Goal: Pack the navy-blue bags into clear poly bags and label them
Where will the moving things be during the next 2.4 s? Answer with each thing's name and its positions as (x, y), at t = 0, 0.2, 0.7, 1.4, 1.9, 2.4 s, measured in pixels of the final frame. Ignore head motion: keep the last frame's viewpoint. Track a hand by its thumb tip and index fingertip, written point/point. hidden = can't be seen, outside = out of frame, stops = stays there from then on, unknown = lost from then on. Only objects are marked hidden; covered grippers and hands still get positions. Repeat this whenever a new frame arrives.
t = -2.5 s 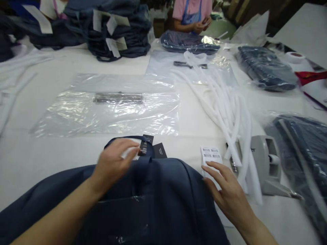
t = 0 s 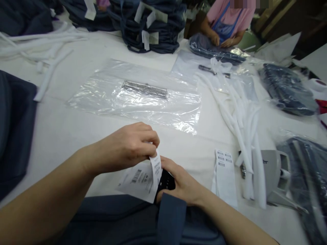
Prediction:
bunch of black and white hang tags: (151, 178) (157, 172) (157, 162) (152, 163) (182, 160) (182, 161)
left hand: (152, 149)/(150, 157) (146, 154)/(151, 163) (144, 146)/(152, 151) (154, 135)/(155, 143) (153, 182)/(162, 168) (159, 184)/(173, 168)
right hand: (156, 199)/(149, 164) (157, 198)/(155, 178) (171, 172)/(171, 165) (173, 166)/(172, 155) (185, 164)/(180, 160) (186, 163)/(181, 163)

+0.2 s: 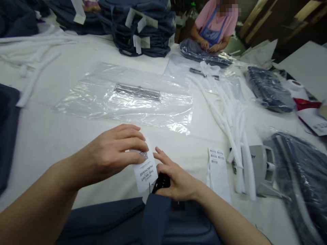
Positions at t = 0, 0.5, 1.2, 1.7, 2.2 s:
bunch of black and white hang tags: (151, 174) (150, 163) (146, 165) (175, 160) (176, 160)
left hand: (138, 155)/(144, 163) (136, 147)/(144, 152) (147, 137)/(149, 145) (147, 184)/(156, 169) (153, 185)/(167, 169)
right hand: (151, 198)/(149, 179) (164, 172)/(165, 165) (166, 166)/(165, 155) (178, 163)/(172, 159) (178, 162)/(173, 162)

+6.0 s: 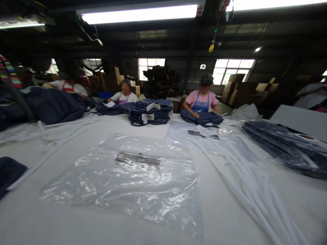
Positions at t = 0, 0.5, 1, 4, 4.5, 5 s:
clear poly bag: (133, 177) (133, 177) (133, 177) (133, 177) (133, 177) (126, 180)

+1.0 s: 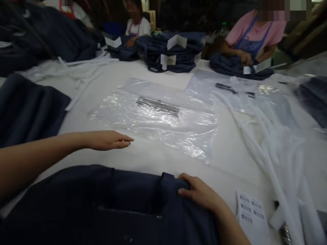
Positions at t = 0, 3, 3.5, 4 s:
navy-blue duffel bag: (118, 208) (126, 203) (142, 186) (142, 186)
clear poly bag: (156, 119) (156, 119) (156, 119) (148, 118)
right hand: (181, 193)/(177, 182) outside (191, 156)/(195, 140) (189, 145)/(189, 145)

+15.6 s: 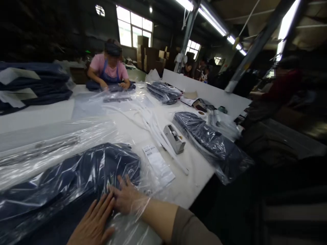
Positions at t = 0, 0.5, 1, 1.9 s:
navy-blue duffel bag: (64, 194) (77, 183) (65, 186) outside
clear poly bag: (74, 201) (88, 193) (78, 194) outside
barcode label sheet: (158, 165) (158, 165) (153, 146) (148, 152)
left hand: (114, 221)/(115, 197) (114, 230)/(119, 205) (116, 227)/(120, 203) outside/(131, 227)
right hand: (111, 205)/(107, 198) (165, 164)/(170, 151) (150, 154)/(150, 144) (156, 201)/(152, 185)

